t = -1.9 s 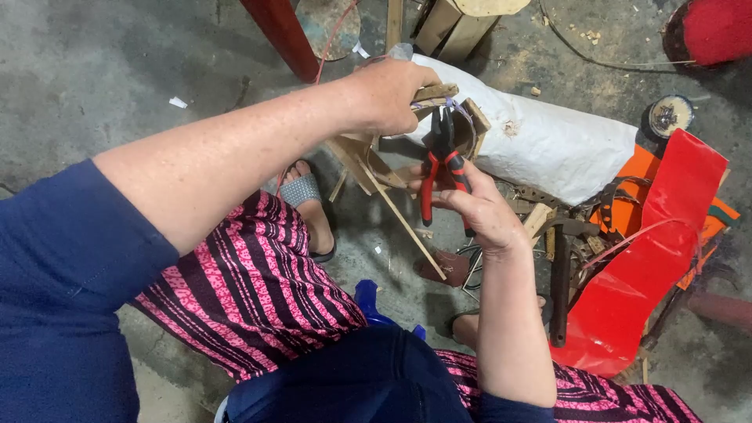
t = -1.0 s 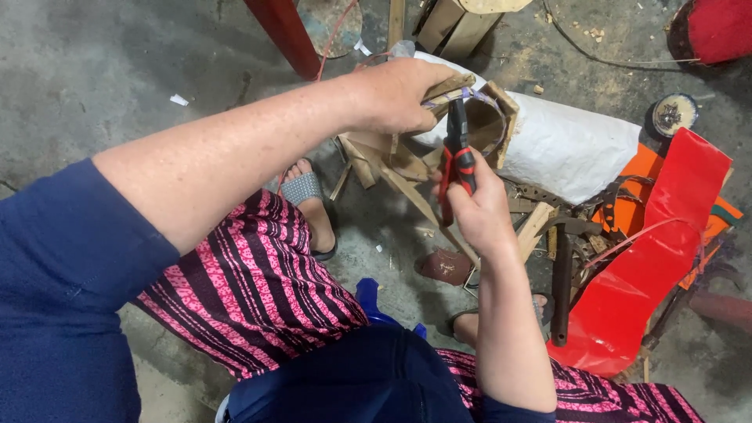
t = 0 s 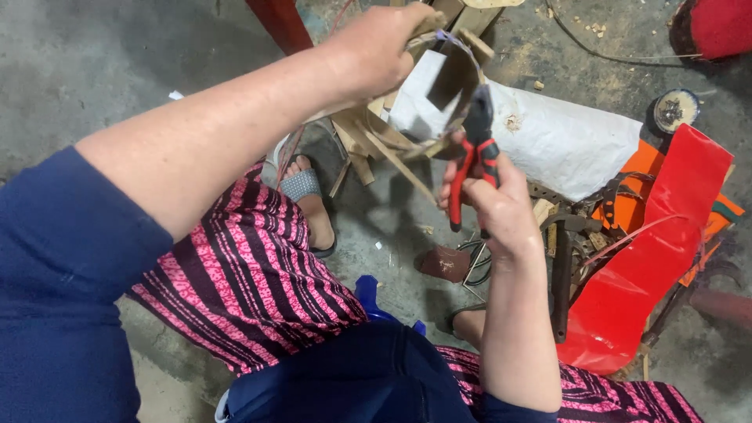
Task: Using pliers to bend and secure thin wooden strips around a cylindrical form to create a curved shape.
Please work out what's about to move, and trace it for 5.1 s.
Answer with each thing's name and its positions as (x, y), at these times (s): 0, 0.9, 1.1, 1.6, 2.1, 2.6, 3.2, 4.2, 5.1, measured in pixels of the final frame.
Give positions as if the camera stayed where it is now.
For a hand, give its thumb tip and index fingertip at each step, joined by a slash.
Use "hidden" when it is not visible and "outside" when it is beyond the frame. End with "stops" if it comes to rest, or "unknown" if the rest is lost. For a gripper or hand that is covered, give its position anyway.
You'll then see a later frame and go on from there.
red and black pliers: (476, 147) (443, 149) (446, 149) (445, 150) (461, 138) (492, 143) (511, 122) (511, 133) (547, 146)
wooden slat cylinder with hoop: (421, 96) (423, 138) (425, 140) (422, 141) (436, 129) (421, 88) (414, 136) (448, 146) (469, 159)
left hand: (398, 53)/(436, 19) (416, 108)/(458, 87) (407, 107)/(456, 93) (407, 110)/(452, 85) (417, 95)/(463, 86) (396, 58)/(429, 41) (416, 92)/(481, 79) (466, 117)/(452, 118) (494, 157)/(488, 151)
right hand: (461, 184)/(453, 141) (437, 186)/(424, 143) (439, 189)/(426, 144) (447, 190)/(431, 163) (462, 182)/(473, 126) (475, 182)/(473, 132) (489, 145)/(498, 106) (490, 146)/(499, 123) (524, 152)/(543, 134)

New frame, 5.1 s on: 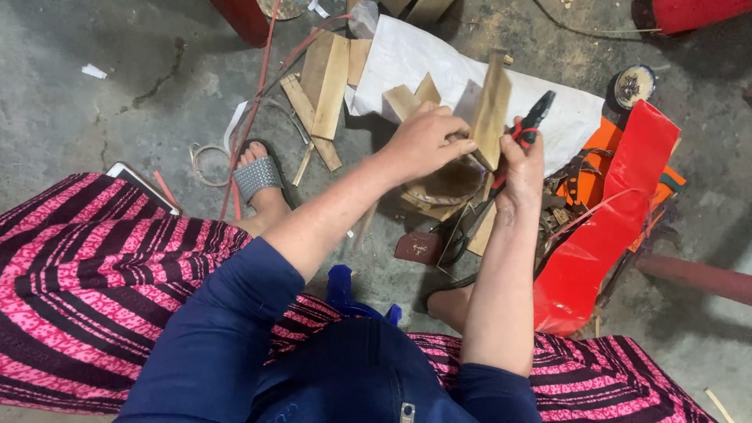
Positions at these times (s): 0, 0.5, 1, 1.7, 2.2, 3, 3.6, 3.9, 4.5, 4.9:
red and black pliers: (524, 132) (539, 139) (551, 191) (505, 189) (514, 191) (516, 179) (526, 181) (528, 182) (485, 186) (465, 190)
wooden slat cylinder with hoop: (447, 147) (450, 164) (452, 171) (466, 167) (462, 172) (462, 182) (459, 164) (464, 164) (460, 157) (452, 168)
left hand: (475, 148)/(467, 140) (471, 129)/(459, 149) (481, 130)/(466, 136) (477, 162)/(488, 142) (478, 169)/(509, 147) (476, 172)/(485, 160) (486, 159)/(510, 123) (481, 154)/(513, 117) (447, 140)/(484, 105) (445, 156)/(473, 131)
right hand: (501, 138)/(519, 118) (521, 139)/(537, 126) (534, 194)/(544, 176) (493, 192)/(497, 183) (492, 191)/(509, 175) (490, 194)/(500, 180) (494, 186)/(502, 179) (492, 185)/(517, 163) (467, 207)/(468, 178) (446, 204)/(447, 188)

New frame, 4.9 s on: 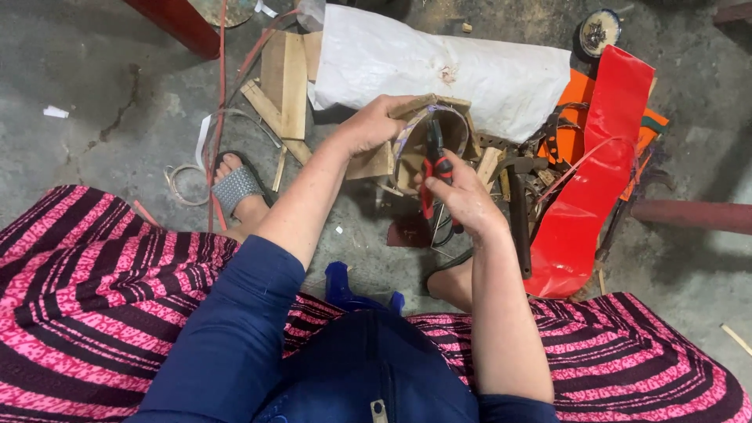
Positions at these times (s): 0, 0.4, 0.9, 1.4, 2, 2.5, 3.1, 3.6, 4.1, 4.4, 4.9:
red and black pliers: (436, 162) (465, 149) (466, 167) (483, 166) (492, 166) (513, 154) (504, 163) (517, 170) (521, 159) (469, 175) (462, 171)
wooden slat cylinder with hoop: (421, 143) (422, 136) (428, 139) (438, 139) (445, 142) (457, 145) (454, 148) (461, 158) stops
left hand: (411, 132)/(435, 103) (406, 125)/(439, 84) (411, 128)/(440, 88) (427, 131)/(427, 68) (415, 128)/(425, 79) (418, 134)/(434, 89) (419, 143)/(437, 92) (415, 161)/(448, 111) (417, 156)/(444, 107) (416, 157)/(448, 111) (416, 158)/(450, 117)
right hand: (420, 180)/(419, 164) (448, 163)/(453, 135) (446, 155)/(458, 152) (463, 163)/(475, 159) (470, 168)/(485, 166) (489, 170)/(511, 156) (483, 173)/(497, 163) (500, 175)/(513, 168) (502, 173)/(514, 149) (462, 191)/(464, 162) (461, 192)/(457, 157)

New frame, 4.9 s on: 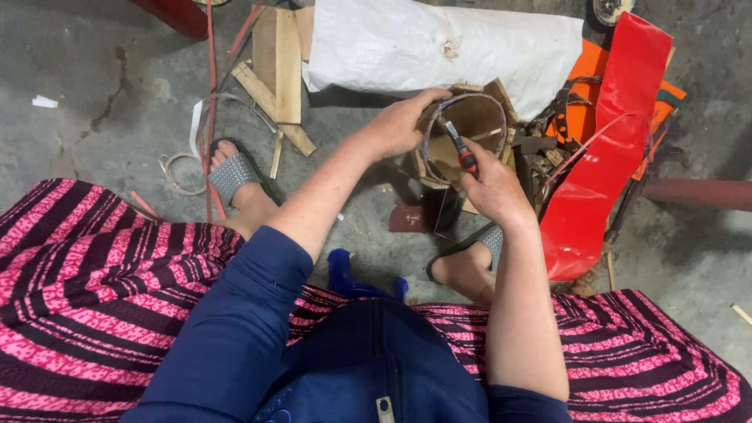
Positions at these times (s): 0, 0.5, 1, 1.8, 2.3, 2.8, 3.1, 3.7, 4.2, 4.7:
red and black pliers: (464, 154) (478, 161) (475, 165) (489, 165) (479, 141) (478, 132) (481, 133) (476, 132) stops
wooden slat cylinder with hoop: (463, 136) (458, 148) (472, 152) (462, 151) (441, 124) (439, 114) (439, 114) (439, 120) (441, 126) (447, 129)
left hand: (417, 141)/(452, 96) (429, 160)/(454, 100) (433, 151)/(461, 107) (441, 154)/(470, 115) (461, 108)/(467, 92) (448, 105)/(459, 82) (416, 109)/(462, 81) (456, 100)/(466, 89) (448, 118)/(466, 96) (440, 137)/(459, 100)
right hand: (464, 175)/(459, 140) (475, 178)/(469, 154) (478, 182)/(476, 156) (480, 182)/(475, 163) (480, 164)/(482, 138) (473, 150)/(480, 141) (502, 155)/(494, 137) stops

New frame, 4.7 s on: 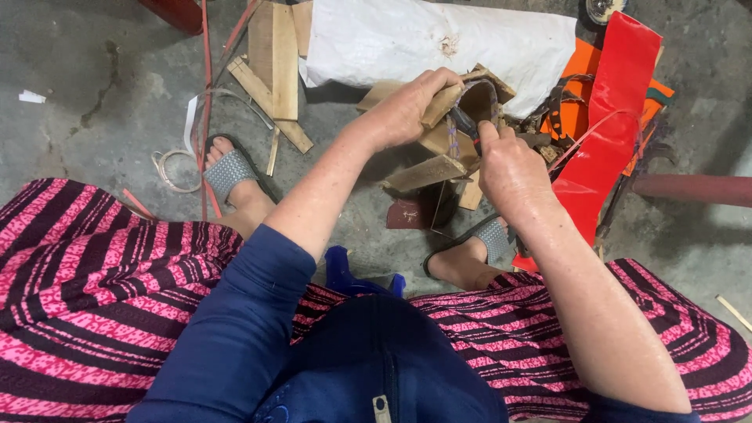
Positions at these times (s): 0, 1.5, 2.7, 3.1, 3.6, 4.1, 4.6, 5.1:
red and black pliers: (472, 132) (468, 138) (516, 114) (511, 121) (524, 118) (535, 116) (536, 117) (479, 145)
wooden slat cylinder with hoop: (447, 127) (452, 133) (445, 120) (448, 128) (452, 129) (459, 128) (463, 121) (449, 126)
left hand: (440, 135)/(460, 98) (424, 133)/(453, 105) (459, 125)/(468, 78) (484, 155)/(487, 90) (476, 161)/(491, 91) (482, 145)/(497, 82) (458, 119)/(472, 80) (432, 104)/(447, 98)
right hand: (503, 158)/(488, 133) (476, 160)/(481, 136) (490, 127)/(498, 106) (483, 136)/(494, 114) (497, 132)/(509, 105) (506, 127)/(518, 106) (516, 126)/(520, 106) (480, 166)/(472, 136)

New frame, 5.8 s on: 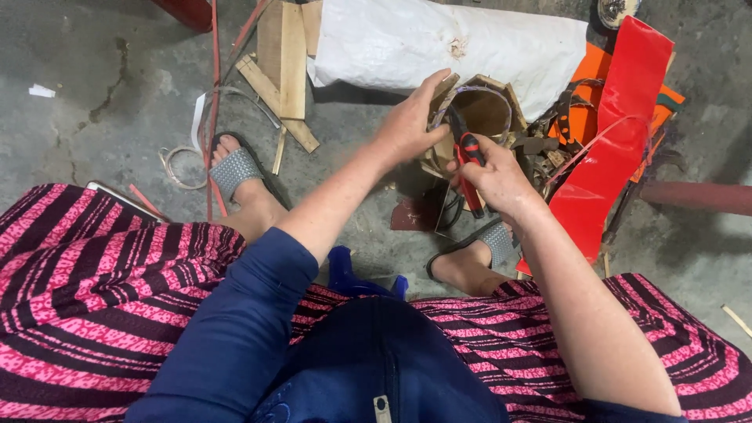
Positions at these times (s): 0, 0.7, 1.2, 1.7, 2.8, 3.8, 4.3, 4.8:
red and black pliers: (465, 149) (488, 103) (454, 98) (449, 94) (451, 173) (451, 160) (456, 160) (458, 149)
wooden slat cylinder with hoop: (468, 127) (441, 154) (423, 152) (417, 150) (429, 154) stops
left hand: (452, 127)/(451, 69) (439, 122)/(447, 94) (428, 119)/(437, 100) (425, 116)/(429, 101) (436, 118)/(434, 111) stops
right hand: (465, 170)/(450, 146) (468, 137)/(495, 85) (451, 126)/(452, 80) (442, 118)/(444, 80) (450, 185)/(443, 174) (448, 172)/(442, 160) (452, 172)/(446, 160) (458, 172)/(457, 142)

